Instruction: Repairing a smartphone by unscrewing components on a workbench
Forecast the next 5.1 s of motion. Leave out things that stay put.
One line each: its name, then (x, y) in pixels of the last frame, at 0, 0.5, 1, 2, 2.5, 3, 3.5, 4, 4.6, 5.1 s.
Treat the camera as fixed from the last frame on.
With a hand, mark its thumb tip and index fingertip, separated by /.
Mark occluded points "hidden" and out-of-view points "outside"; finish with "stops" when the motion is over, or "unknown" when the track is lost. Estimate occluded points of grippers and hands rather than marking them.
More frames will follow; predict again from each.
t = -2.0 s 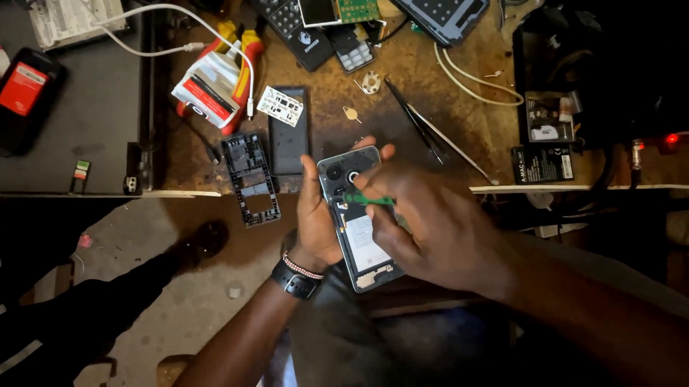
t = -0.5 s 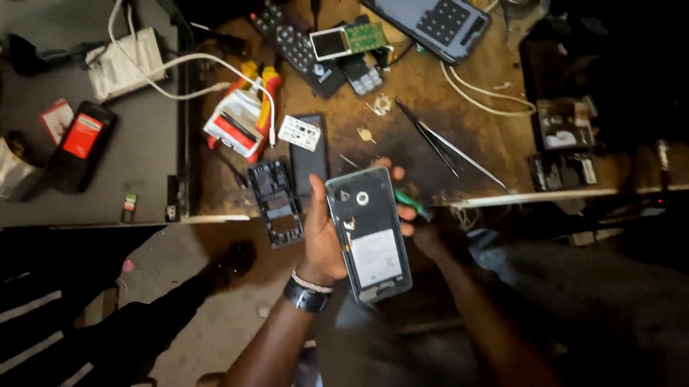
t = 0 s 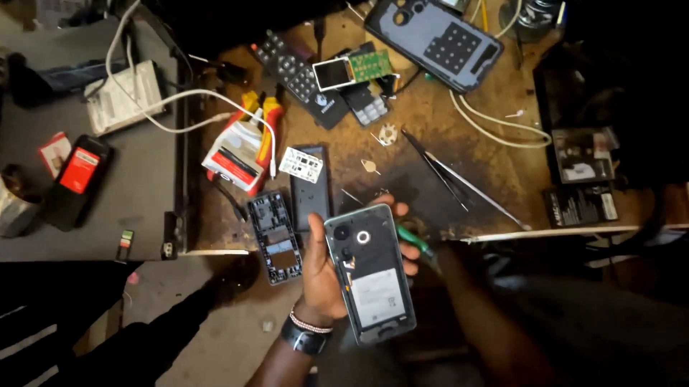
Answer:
smartphone with open back: (370, 274) (368, 279) (370, 287) (375, 240) (379, 278) (388, 304) (392, 297) (397, 303) (401, 303) (392, 305)
green screwdriver: (410, 238) (410, 238) (410, 238) (410, 238) (410, 238) (439, 266) (468, 315) (438, 293) (423, 291) (387, 265)
plain dark gray phone case: hidden (430, 245) (492, 289) (85, 170) (97, 166) (97, 166) (97, 166) hidden hidden hidden
left hand: (312, 216)/(393, 199) (305, 217)/(384, 199) (314, 221)/(378, 216) (320, 217)/(391, 200) (320, 215)/(398, 208) (340, 226)/(423, 225) (338, 226)/(416, 218) (349, 229)/(421, 222) (356, 234)/(418, 221) (343, 224)/(400, 239)
right hand: (420, 230)/(420, 216) (443, 261)/(448, 261) (551, 352)/(567, 356) (119, 172)/(127, 165) (406, 188)/(400, 176) (447, 280)/(443, 256) (485, 332)/(505, 312) (440, 307)/(453, 289) (428, 307)/(437, 284) (374, 265)/(392, 264)

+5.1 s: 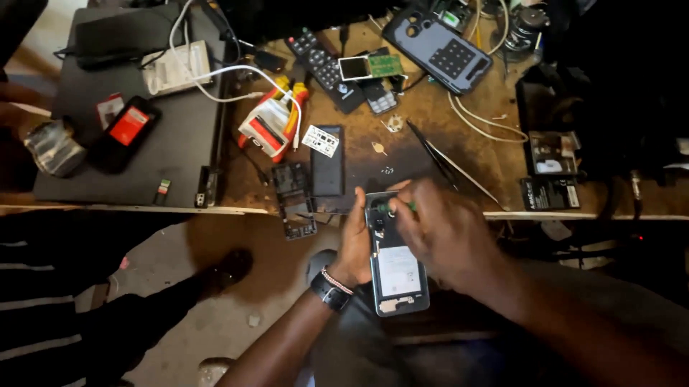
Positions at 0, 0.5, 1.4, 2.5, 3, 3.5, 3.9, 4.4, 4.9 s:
smartphone with open back: (395, 254) (397, 253) (398, 254) (406, 262) (406, 262) (395, 250) (390, 242) stops
green screwdriver: (398, 207) (407, 210) (405, 205) (426, 207) (428, 211) (441, 172) (429, 182) (432, 214) (412, 227)
left hand: (359, 185)/(405, 200) (357, 187)/(404, 192) (360, 192)/(407, 205) (368, 199)/(418, 215) (367, 198)/(422, 210) (348, 191)/(404, 180) (339, 188)/(394, 173) (342, 185)/(402, 179) (347, 188)/(409, 187)
right hand: (388, 205)/(402, 207) (396, 208)/(401, 207) (408, 221)/(404, 200) (424, 218)/(430, 195) (423, 220)/(426, 199) (438, 178)/(443, 164) (424, 189)/(421, 175) (426, 219)/(430, 196) (407, 237)/(408, 212)

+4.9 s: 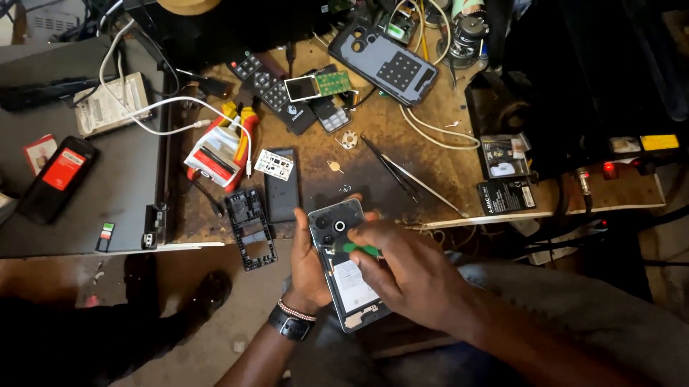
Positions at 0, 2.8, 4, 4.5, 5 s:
smartphone with open back: (347, 266) (340, 215) (344, 266) (351, 266) (352, 273)
left hand: (298, 212)/(361, 205) (302, 201)/(355, 194) (305, 203)/(347, 197) (308, 202)/(364, 193) (302, 199)/(345, 207)
right hand: (356, 261)/(354, 236) (315, 216)/(355, 207) (336, 243)/(343, 245) (335, 239)/(353, 242) (336, 243)/(346, 240)

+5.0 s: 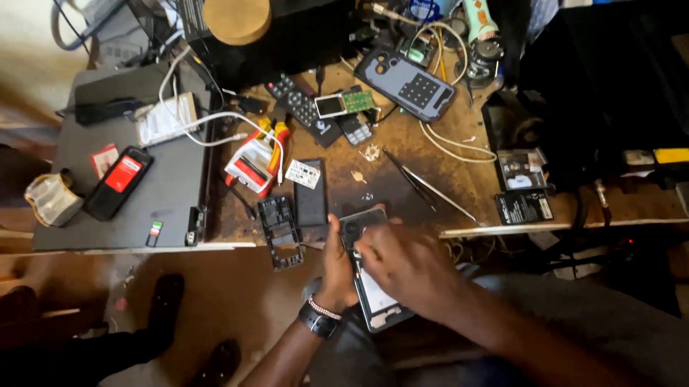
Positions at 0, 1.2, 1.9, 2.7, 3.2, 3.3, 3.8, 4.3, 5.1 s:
smartphone with open back: (369, 275) (369, 263) (367, 267) (372, 263) (374, 267) (372, 265) (367, 255) (365, 258) (357, 250)
green screwdriver: hidden (371, 235) (368, 246) (391, 219) (395, 196) (396, 198) (408, 198) (414, 217) (424, 327)
left hand: (326, 207)/(364, 215) (327, 199)/(378, 211) (325, 209)/(383, 207) (326, 211)/(390, 216) (327, 214)/(383, 198) (325, 213)/(376, 196) (319, 209)/(369, 191) (315, 208)/(381, 200) (295, 213)/(356, 190)
right hand: (357, 242)/(366, 240) (363, 240)/(371, 235) (365, 249)/(362, 239) (393, 230)/(390, 211) (395, 200)/(392, 190) (393, 203)/(392, 192) (404, 207)/(406, 194) (408, 221)/(413, 202) (401, 272)/(398, 278)

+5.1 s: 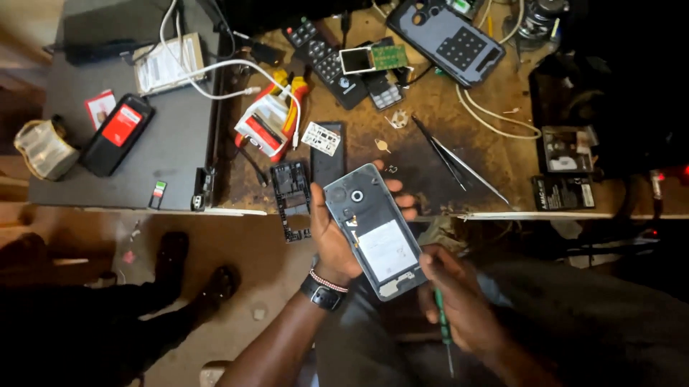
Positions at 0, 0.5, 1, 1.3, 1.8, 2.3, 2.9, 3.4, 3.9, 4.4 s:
smartphone with open back: (377, 232) (446, 264) (415, 277) (409, 266) (404, 265) stops
green screwdriver: (442, 319) (481, 286) (534, 241) (468, 224) (444, 228) (439, 228) (422, 218) (418, 214) (414, 209) (413, 209)
left hand: (312, 187)/(382, 166) (354, 198)/(416, 231) (395, 218)/(456, 228) (387, 210)/(441, 207) (382, 205)/(437, 196) (383, 206)/(433, 193) (380, 200)/(424, 193) (380, 206)/(411, 224) (382, 206)/(414, 218) (377, 200)/(419, 219)
right hand: (423, 260)/(417, 264) (494, 228)/(485, 233) (528, 182)/(513, 178) (488, 228)/(504, 219) (452, 243)/(469, 225) (444, 244)/(453, 229) (430, 235)/(437, 221) (398, 219)/(414, 222) (414, 213)/(414, 196) (426, 227)/(416, 207)

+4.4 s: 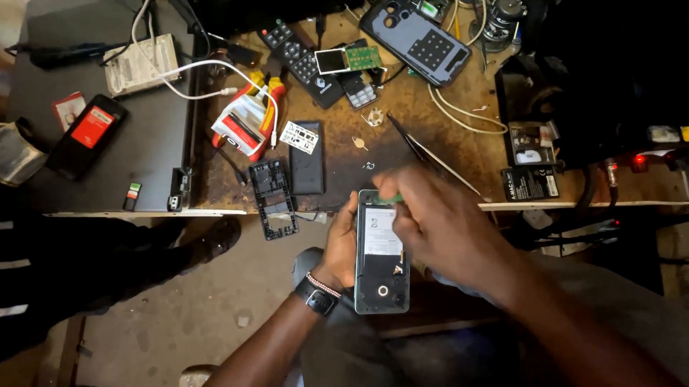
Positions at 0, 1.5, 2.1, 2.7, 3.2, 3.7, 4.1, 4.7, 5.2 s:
smartphone with open back: (383, 252) (381, 251) (371, 236) (369, 235) (375, 239) (376, 242) (375, 243) (375, 240) (371, 237)
green screwdriver: (389, 198) (408, 184) (402, 179) (409, 188) (413, 180) (412, 183) (411, 185) (409, 189) (423, 169)
left hand: (356, 195)/(397, 210) (348, 192)/(405, 208) (319, 186)/(373, 167) (321, 182)/(375, 163) (336, 189)/(391, 176) (338, 188)/(389, 177) (335, 189)/(385, 174) (334, 187)/(385, 172) (327, 185)/(383, 172)
right hand: (402, 215)/(391, 196) (408, 196)/(414, 178) (402, 189)/(400, 176) (408, 197)/(414, 182) (404, 187)/(416, 177) (400, 197)/(407, 188) (418, 211)/(410, 202) (407, 205)/(411, 188) (424, 181)/(427, 171)

